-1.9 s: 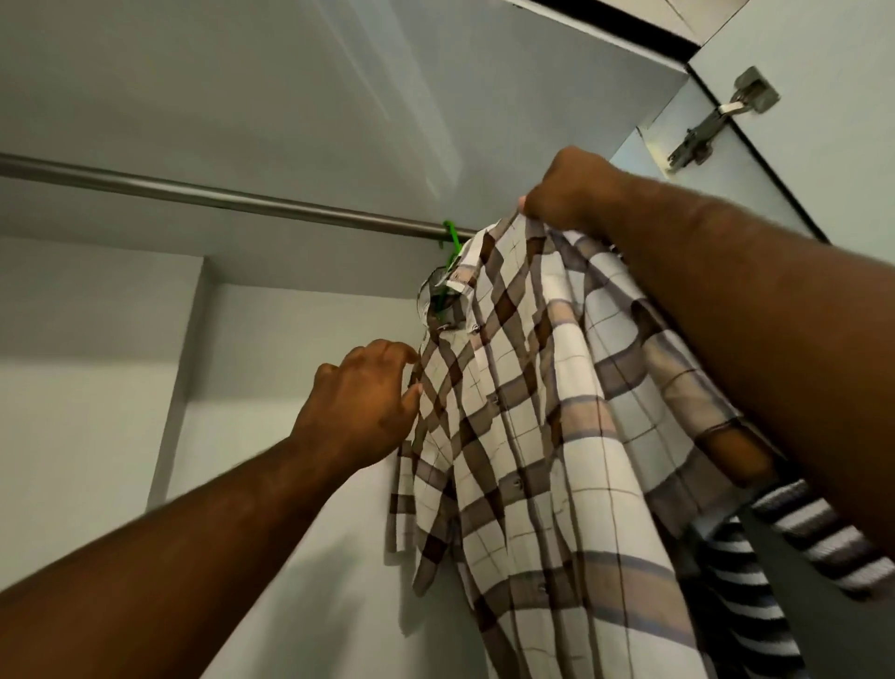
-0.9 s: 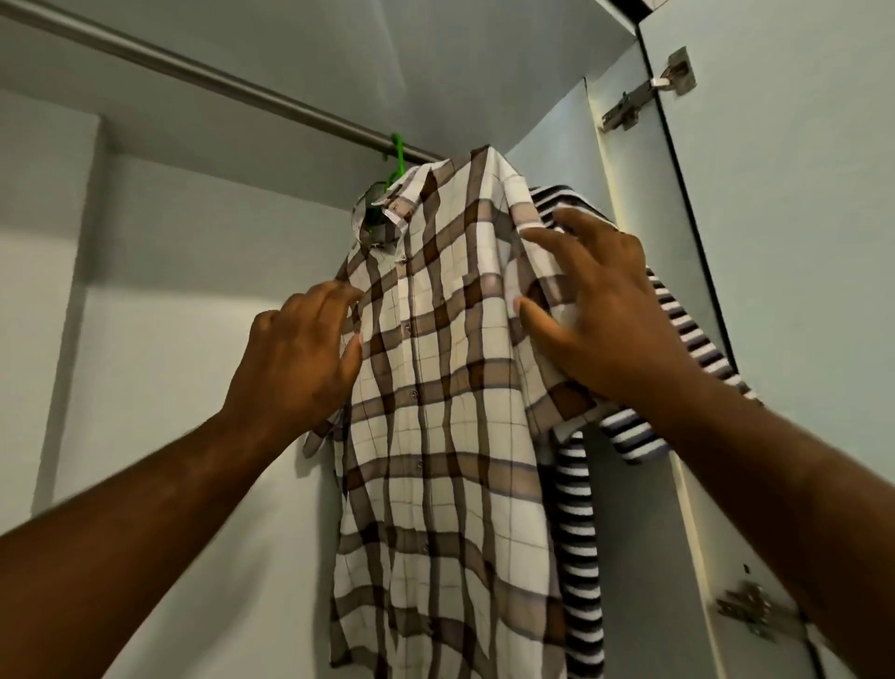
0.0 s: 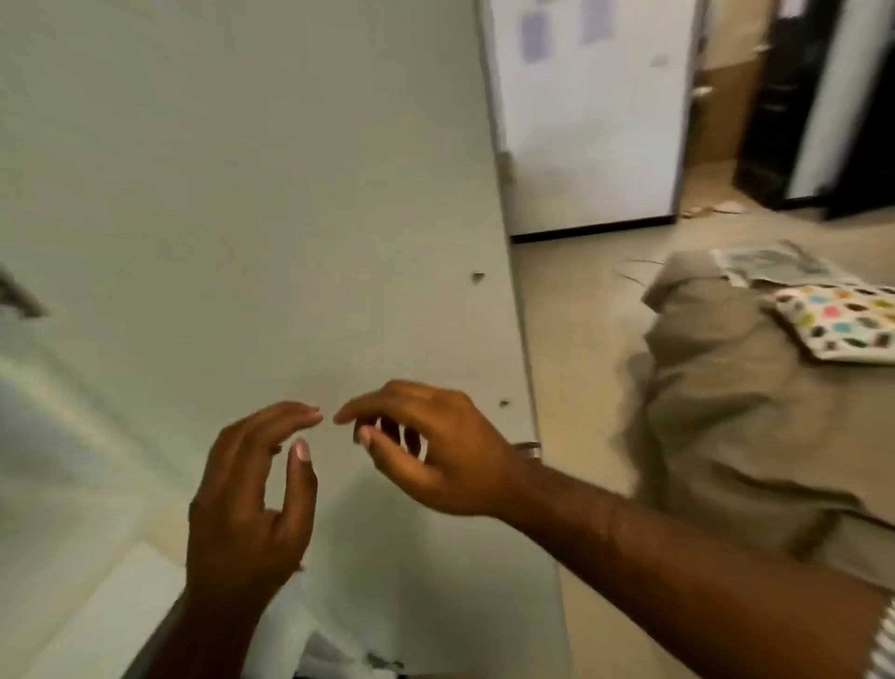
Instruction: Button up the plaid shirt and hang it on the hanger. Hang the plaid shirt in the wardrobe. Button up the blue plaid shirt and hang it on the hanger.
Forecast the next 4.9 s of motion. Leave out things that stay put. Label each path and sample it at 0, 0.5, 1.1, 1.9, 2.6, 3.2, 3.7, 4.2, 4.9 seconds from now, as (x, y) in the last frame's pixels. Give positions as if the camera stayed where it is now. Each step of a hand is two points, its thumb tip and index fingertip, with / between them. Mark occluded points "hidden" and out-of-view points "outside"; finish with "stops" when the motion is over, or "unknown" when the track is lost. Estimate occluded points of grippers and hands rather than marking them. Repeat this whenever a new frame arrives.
left hand: (300, 449)/(313, 422) (778, 470)/(806, 461) outside outside outside outside outside outside outside
right hand: (371, 426)/(348, 409) (836, 498)/(813, 488) outside outside outside outside outside outside outside

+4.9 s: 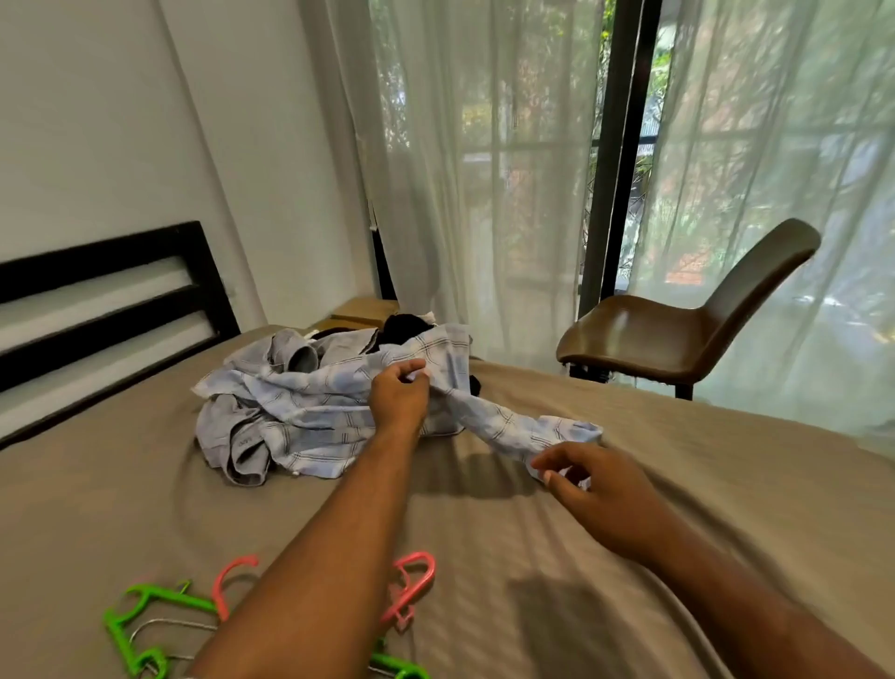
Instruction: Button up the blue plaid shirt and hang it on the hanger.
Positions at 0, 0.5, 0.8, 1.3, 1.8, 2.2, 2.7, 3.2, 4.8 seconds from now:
light blue plaid shirt: (375, 392) (457, 480) (508, 464) (594, 514) (573, 546) (578, 565) (622, 527) (618, 542) (830, 309)
left hand: (424, 372)/(423, 364) (645, 542)/(659, 528) (591, 491)/(589, 490) (603, 594)/(599, 579) outside (567, 550)/(548, 517) (540, 561)/(543, 558) (630, 666)/(619, 608) outside
right hand: (544, 472)/(531, 468) (571, 411)/(538, 430) (659, 427)/(646, 422) (842, 509)/(823, 483) (672, 545)/(703, 497) (598, 571)/(633, 536) (816, 429)/(785, 428) (717, 555)/(737, 523) outside

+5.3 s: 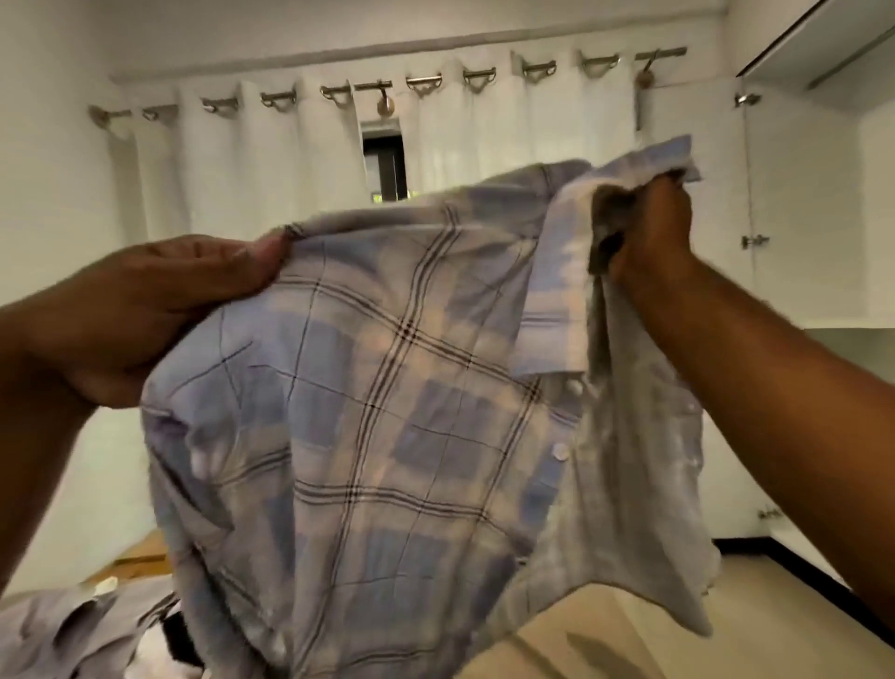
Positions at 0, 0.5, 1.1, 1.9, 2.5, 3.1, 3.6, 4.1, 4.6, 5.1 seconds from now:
light blue plaid shirt: (444, 538) (434, 602) outside outside outside outside outside outside outside outside

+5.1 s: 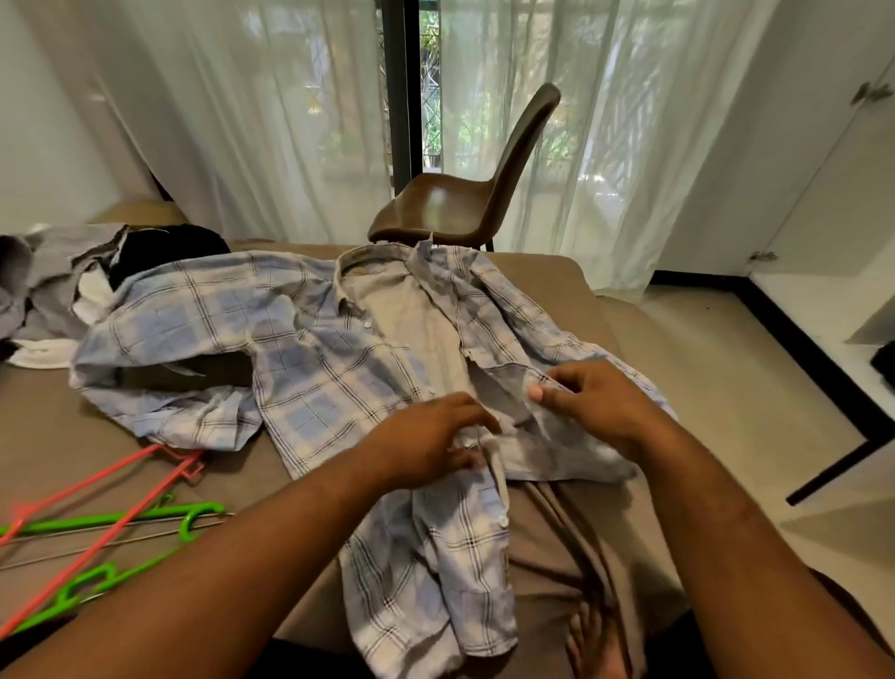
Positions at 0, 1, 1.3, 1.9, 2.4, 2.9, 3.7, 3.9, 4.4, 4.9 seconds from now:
left hand: (484, 458)/(497, 431) (441, 437)/(414, 435) (441, 446)/(421, 443) (422, 414)/(420, 420) (423, 418)/(426, 422) (428, 407)/(432, 418) (442, 412)/(441, 411) (446, 411)/(446, 392) (457, 410)/(431, 384) (468, 474)/(462, 473)
right hand: (530, 387)/(535, 401) (475, 415)/(469, 431) (464, 437)/(466, 445) (426, 407)/(425, 408) (436, 415)/(432, 410) (434, 417)/(438, 418) (445, 410)/(448, 411) (459, 410)/(454, 416) (459, 404)/(456, 422) (455, 406)/(464, 410)

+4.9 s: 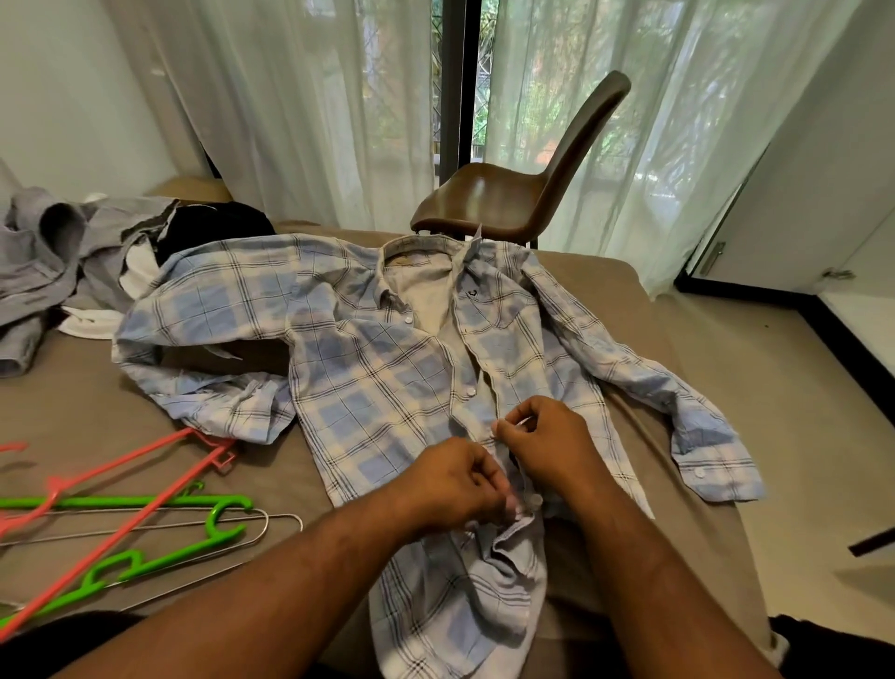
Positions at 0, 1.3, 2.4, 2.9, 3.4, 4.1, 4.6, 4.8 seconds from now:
left hand: (512, 499)/(505, 496) (484, 388)/(473, 393) (483, 405)/(482, 412) (477, 397)/(483, 405) (478, 404)/(483, 422) (514, 479)/(510, 490) (472, 399)/(466, 405) (483, 410)/(469, 410)
right hand: (500, 419)/(509, 423) (543, 385)/(546, 381) (498, 409)/(493, 410) (489, 411)/(493, 406) (497, 412)/(493, 420) (514, 436)/(510, 424) (494, 401)/(501, 405) (500, 404)/(501, 411)

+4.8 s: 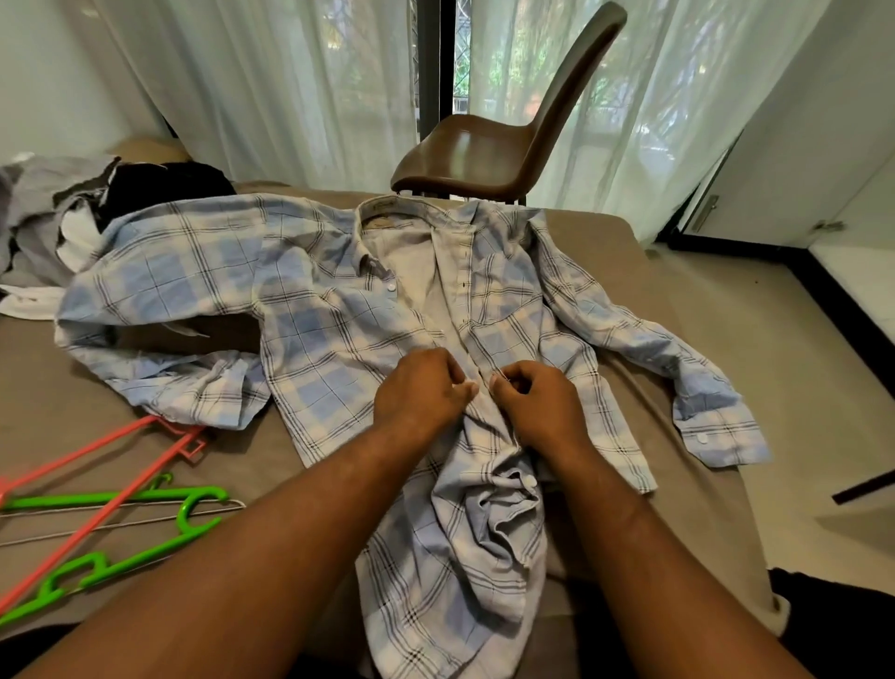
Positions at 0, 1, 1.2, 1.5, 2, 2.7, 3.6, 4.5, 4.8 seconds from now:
light blue plaid shirt: (454, 367) (457, 368) (455, 364) (446, 359) (440, 357) (444, 359) (449, 358) (438, 373) (440, 379)
left hand: (475, 380)/(460, 381) (483, 374)/(471, 378) (489, 358)/(479, 363) (484, 347)/(480, 360) (472, 356)/(473, 370) (474, 351)/(476, 369) (480, 380)/(482, 355) (426, 416)/(434, 388) (390, 436)/(396, 424)
right hand: (494, 373)/(495, 380) (515, 373)/(511, 374) (525, 348)/(521, 348) (497, 353)/(496, 351) (491, 360)/(484, 373) (474, 370)/(484, 373) (499, 380)/(493, 393) (468, 394)/(472, 394) (483, 390)/(478, 390)

